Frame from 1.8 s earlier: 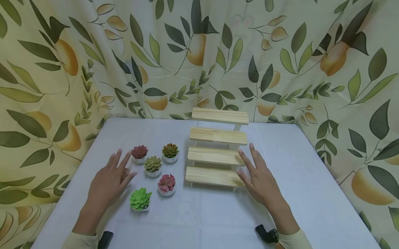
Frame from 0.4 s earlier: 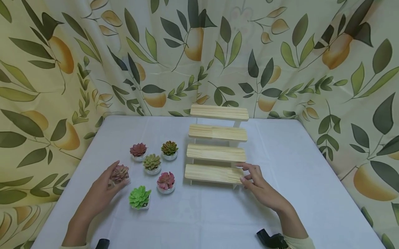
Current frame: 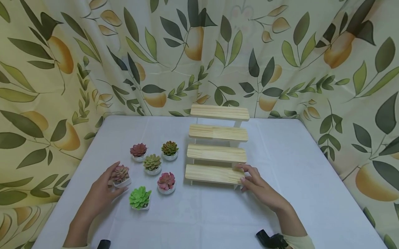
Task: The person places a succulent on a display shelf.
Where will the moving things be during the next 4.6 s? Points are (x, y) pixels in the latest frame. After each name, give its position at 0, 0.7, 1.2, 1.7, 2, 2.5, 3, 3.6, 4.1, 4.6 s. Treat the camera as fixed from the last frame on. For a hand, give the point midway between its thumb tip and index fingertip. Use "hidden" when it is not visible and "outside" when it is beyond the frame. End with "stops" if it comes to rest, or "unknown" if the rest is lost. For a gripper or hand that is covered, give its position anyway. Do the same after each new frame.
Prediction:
pale pink succulent in square white pot: (120, 176) (120, 176) (121, 176) (121, 177) (121, 172) (123, 170) (126, 168) (135, 159) (141, 156) (145, 151)
left hand: (130, 175) (131, 176) (132, 175) (133, 175) (133, 170) (136, 168) (139, 166) (147, 158) (154, 154) (157, 150)

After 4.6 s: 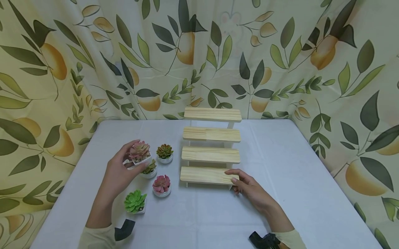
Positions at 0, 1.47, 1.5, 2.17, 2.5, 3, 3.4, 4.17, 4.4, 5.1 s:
pale pink succulent in square white pot: (139, 154) (155, 145) (155, 145) (163, 138) (168, 135) (174, 132) (178, 127) (184, 118) (186, 117) (189, 112)
left hand: (151, 152) (166, 144) (166, 143) (174, 137) (179, 134) (186, 131) (189, 128) (196, 118) (197, 117) (200, 111)

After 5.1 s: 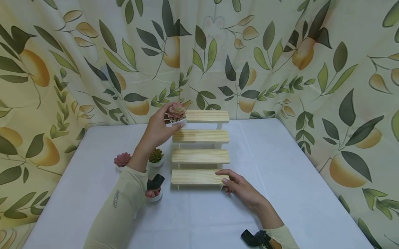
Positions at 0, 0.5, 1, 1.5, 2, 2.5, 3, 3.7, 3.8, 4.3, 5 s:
pale pink succulent in square white pot: (176, 114) (180, 111) (182, 106) stops
left hand: (188, 113) (191, 109) (192, 106) (192, 104) (192, 104) (190, 104) (186, 110) (176, 124) (176, 127) (171, 144) (164, 162)

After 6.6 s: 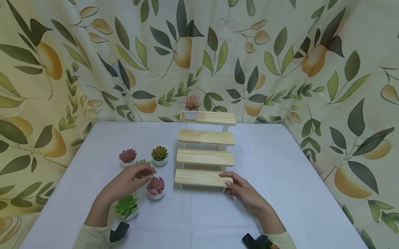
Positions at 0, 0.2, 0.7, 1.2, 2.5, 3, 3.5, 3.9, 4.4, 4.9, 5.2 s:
bright green succulent in square white pot: (127, 208) (127, 208) (127, 208) (127, 208) (122, 210) (122, 208) (122, 206) (123, 205) (125, 202) (127, 198) (131, 196)
left hand: (162, 175) (158, 179) (149, 186) (144, 188) (143, 201) (141, 203) (139, 202) (138, 204) (139, 201) (142, 196) (148, 193)

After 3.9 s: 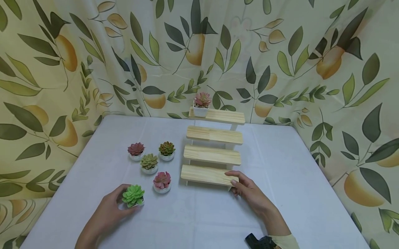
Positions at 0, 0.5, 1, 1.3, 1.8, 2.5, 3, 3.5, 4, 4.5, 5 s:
bright green succulent in square white pot: (133, 196) (136, 193) (138, 189) (143, 187) (153, 182) (165, 178) (173, 170) (177, 166) (184, 160) (189, 157) (195, 153)
left hand: (145, 198) (146, 194) (149, 190) (155, 187) (164, 182) (175, 178) (183, 171) (187, 167) (193, 162) (198, 160) (204, 155)

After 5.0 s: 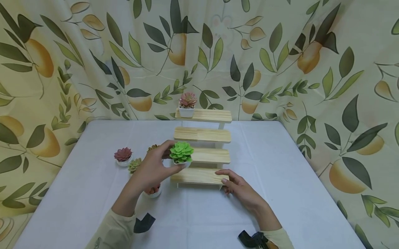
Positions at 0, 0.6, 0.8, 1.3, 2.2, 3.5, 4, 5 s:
bright green succulent in square white pot: (181, 154) (189, 145) (190, 143) (196, 136) (203, 126) (218, 112) (219, 107) (221, 106)
left hand: (191, 156) (197, 148) (200, 146) (205, 139) (212, 129) (226, 113) (227, 108) (226, 106)

